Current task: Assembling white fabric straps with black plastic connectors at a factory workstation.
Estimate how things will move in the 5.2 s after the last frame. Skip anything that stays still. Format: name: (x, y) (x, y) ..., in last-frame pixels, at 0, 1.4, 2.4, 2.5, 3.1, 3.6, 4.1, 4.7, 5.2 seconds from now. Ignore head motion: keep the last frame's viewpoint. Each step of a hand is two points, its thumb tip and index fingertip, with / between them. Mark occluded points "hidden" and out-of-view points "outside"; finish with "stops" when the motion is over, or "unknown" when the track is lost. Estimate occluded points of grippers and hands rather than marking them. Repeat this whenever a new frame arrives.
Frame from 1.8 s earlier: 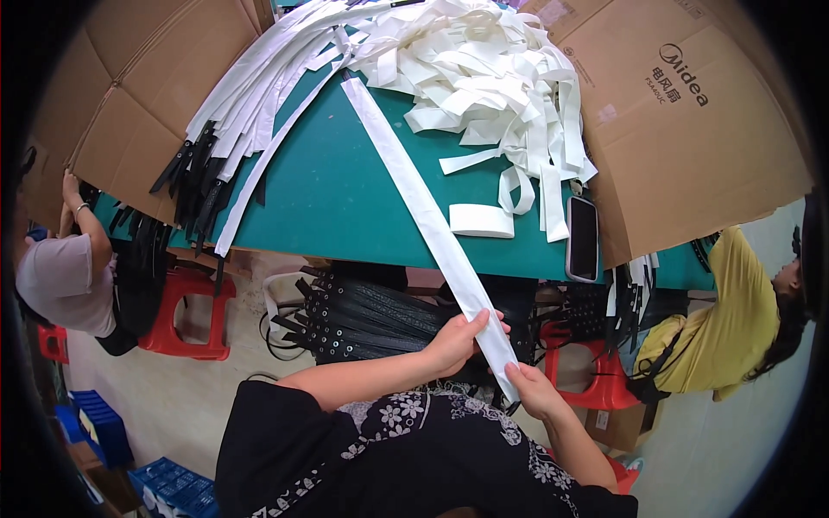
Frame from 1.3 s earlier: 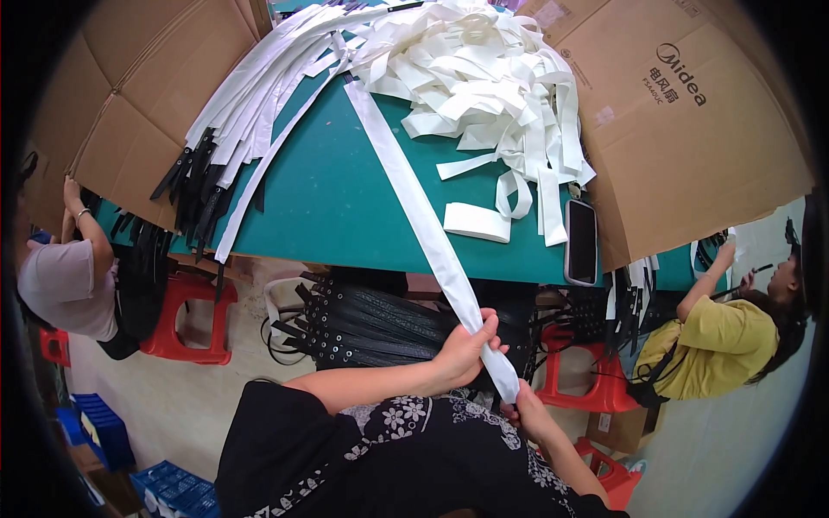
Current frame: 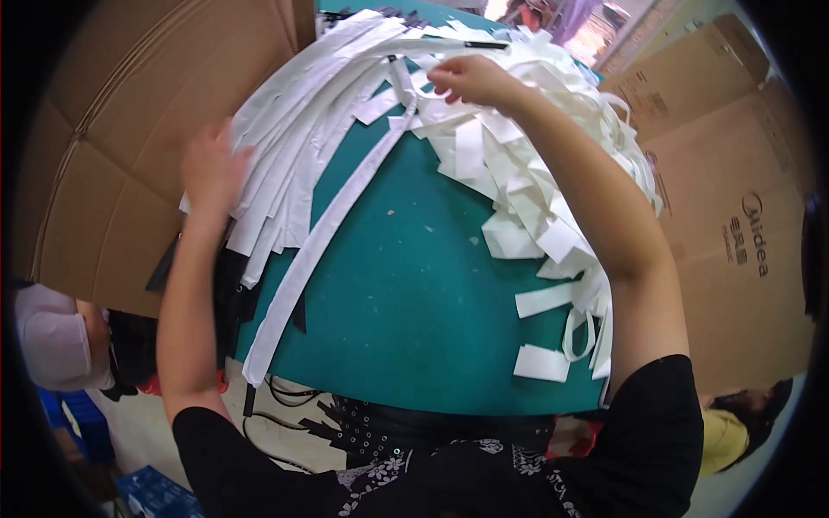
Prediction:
black strap with eyelets: hidden (477, 435) (576, 409) (573, 403) (524, 393) (537, 409) (527, 450) stops
white fabric sleeve: hidden hidden (532, 141) (526, 156) (533, 263) (548, 251) (544, 244) (531, 253) (525, 252)
left hand: (254, 157)/(238, 134) (454, 469)/(447, 461) (534, 149)/(523, 134) (531, 148)/(519, 149) (503, 274)/(515, 303) (517, 377)/(513, 379) (517, 337)/(507, 353) (512, 348)/(500, 361) (502, 354)/(491, 365)
right hand: (425, 73)/(432, 82) (497, 434)/(490, 430) (604, 345)/(598, 336) (601, 342)/(597, 331) (524, 325)/(521, 327) (549, 351)/(533, 350) (534, 422)/(521, 429) (525, 415)/(513, 428) (521, 409)/(511, 426)

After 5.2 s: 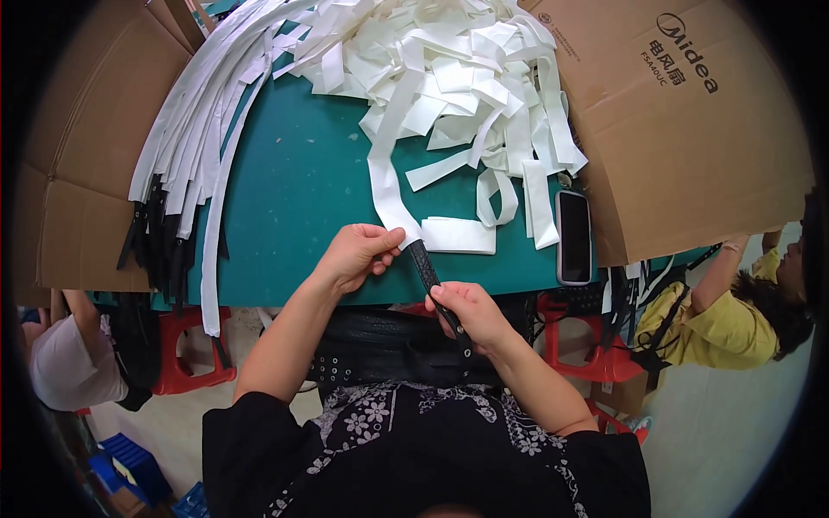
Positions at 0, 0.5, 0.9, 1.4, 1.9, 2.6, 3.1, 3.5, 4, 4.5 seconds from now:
black strap with eyelets: (457, 330) (450, 338) (434, 340) (431, 342) (406, 344) (427, 313) (435, 309) (429, 292) (448, 290) (460, 299)
white fabric sleeve: (390, 124) (394, 137) (385, 141) (384, 141) (393, 148) (405, 157) (373, 152) (353, 154) (362, 164) (394, 179)
left hand: (401, 230)/(395, 246) (394, 238)/(393, 253) (388, 240)/(395, 250) (393, 244)/(397, 256) (398, 256)/(400, 265) (413, 218)/(431, 221) (402, 203)/(420, 199) (388, 199)/(405, 195) (407, 199)/(411, 190) (450, 243)/(456, 231)
right hand: (434, 287)/(429, 309) (425, 298)/(421, 316) (418, 302)/(412, 316) (413, 305)/(409, 322) (407, 303)/(401, 315) (434, 287)/(440, 278) (439, 302)/(436, 298) (437, 306)/(433, 304) (460, 308)/(457, 323) (469, 319)/(466, 331)

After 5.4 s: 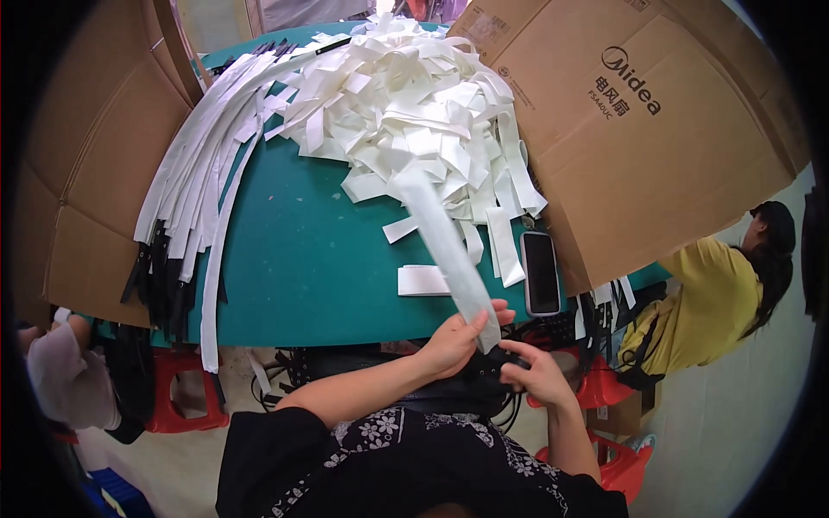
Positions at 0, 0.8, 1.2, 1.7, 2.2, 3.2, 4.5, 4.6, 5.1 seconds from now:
black strap with eyelets: (497, 360) (498, 353) (407, 312) (391, 309) (394, 296) (445, 314) (401, 304) (401, 304) (396, 285)
white fabric sleeve: (434, 233) (352, 170) (290, 183) (269, 212) (284, 209) (311, 204) (290, 239) (303, 221) (313, 229)
left hand: (484, 311)/(502, 303) (249, 37)/(249, 45) (237, 130)/(224, 136) (338, 249)/(354, 243) (355, 250)/(386, 242) (416, 279)/(444, 273) (402, 290)/(420, 281) (420, 298)/(437, 292) (390, 265)/(406, 260)
right hand: (504, 367)/(502, 344) (487, 328)/(486, 338) (392, 284)/(397, 299) (395, 321)/(399, 332) (413, 314)/(410, 325) (462, 330)/(462, 343) (476, 330)/(464, 335) (476, 327)/(463, 331) (491, 333)/(490, 340)

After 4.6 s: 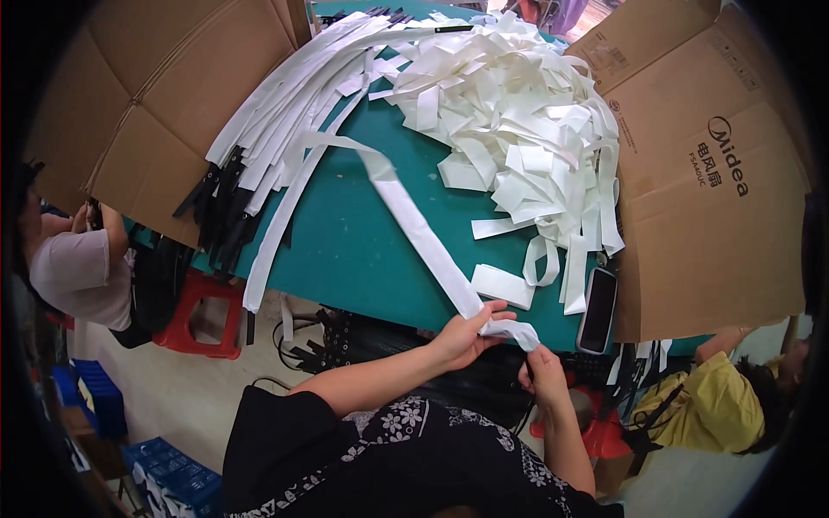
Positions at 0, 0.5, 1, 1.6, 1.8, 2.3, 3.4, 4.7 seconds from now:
black strap with eyelets: (466, 303) (467, 283) (440, 244) (427, 213) (428, 208) (423, 209) (431, 213) (439, 247)
white fabric sleeve: (395, 194) (403, 205) (409, 191) (412, 179) (419, 189) (417, 192) (426, 197) (432, 228)
left hand: (487, 303)/(503, 302) (468, 263)/(483, 262) (335, 76)/(341, 80) (441, 282)/(440, 300) (459, 301)/(454, 316) (473, 320)/(465, 333) (472, 324)/(463, 336) (486, 368)/(472, 377)
right hand: (530, 347)/(514, 347) (540, 357)/(536, 363) (540, 374)/(535, 378) (485, 299)/(480, 310) (477, 307)/(471, 318) (488, 320)/(482, 333) (496, 366)/(488, 371) (494, 378)/(487, 392)

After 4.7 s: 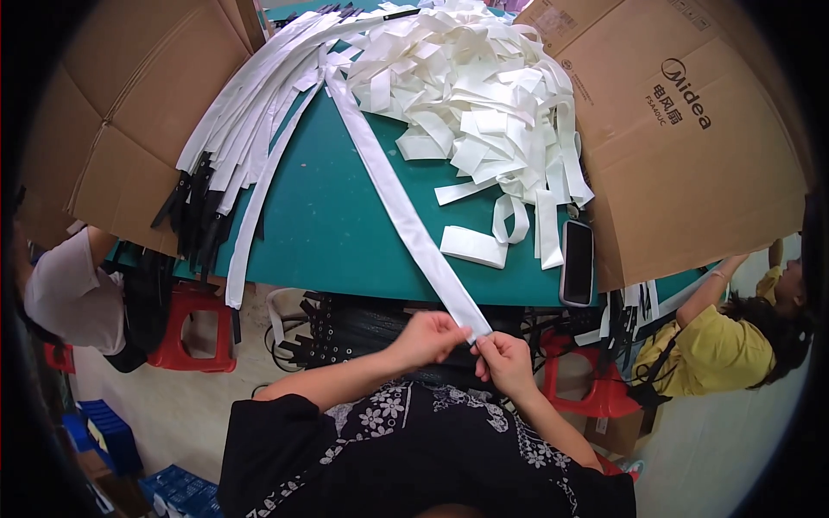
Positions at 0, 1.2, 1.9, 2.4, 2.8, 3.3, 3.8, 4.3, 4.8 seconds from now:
black strap with eyelets: (404, 214) (356, 183) (214, 80) (227, 102) (227, 102) hidden hidden hidden hidden
white fabric sleeve: (395, 197) (350, 170) (218, 75) (233, 96) (233, 96) hidden hidden hidden hidden
black strap with eyelets: hidden hidden hidden hidden (400, 336) (400, 352) (488, 309) (472, 281) (446, 275)
white fabric sleeve: hidden hidden hidden (420, 146) (420, 146) (420, 146) (420, 146) (423, 152) (374, 154)
left hand: (469, 330)/(457, 341) (381, 327)/(387, 325) (180, 131)/(186, 144) (244, 170)/(251, 162) (391, 339)/(387, 337) (321, 295)/(341, 288) (491, 325)/(486, 324) (415, 170)/(412, 135) (363, 143)/(397, 152)
right hand: (480, 340)/(476, 356) (383, 207)/(365, 215) outside (438, 305)/(428, 310) (416, 332)/(419, 320) (456, 372)/(460, 370) (527, 237)/(509, 241) (497, 217)/(489, 220) (444, 186)/(433, 202)

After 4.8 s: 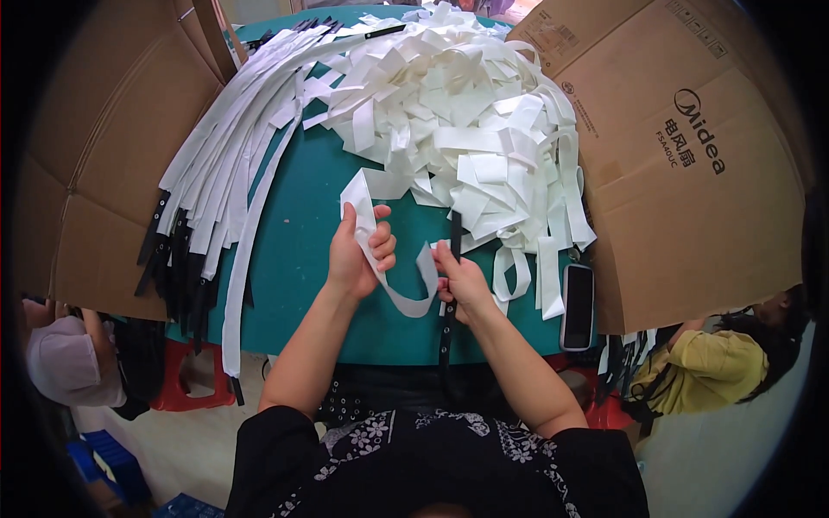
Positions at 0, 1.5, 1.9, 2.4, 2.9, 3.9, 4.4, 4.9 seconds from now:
black strap with eyelets: (446, 339) (472, 362) (459, 353) (485, 374) (476, 381) (464, 386) (471, 383) (507, 408)
white fabric sleeve: (361, 214) (358, 219) (376, 213) (382, 221) (379, 220) (367, 253) (363, 280) (366, 304)
left hand: (348, 205)/(387, 215) (286, 81)/(261, 69) (425, 355)/(427, 363) (422, 325)/(424, 333) (415, 320)/(413, 334) (448, 350)/(454, 359) (444, 333)/(461, 336) (483, 381)/(500, 384)
right hand: (440, 245)/(428, 259) (448, 337)/(445, 343) (434, 316)/(429, 319) (469, 365)/(467, 367) (457, 377)/(455, 381) (471, 382)/(464, 361) (479, 390)/(480, 397) (521, 413)/(517, 424)

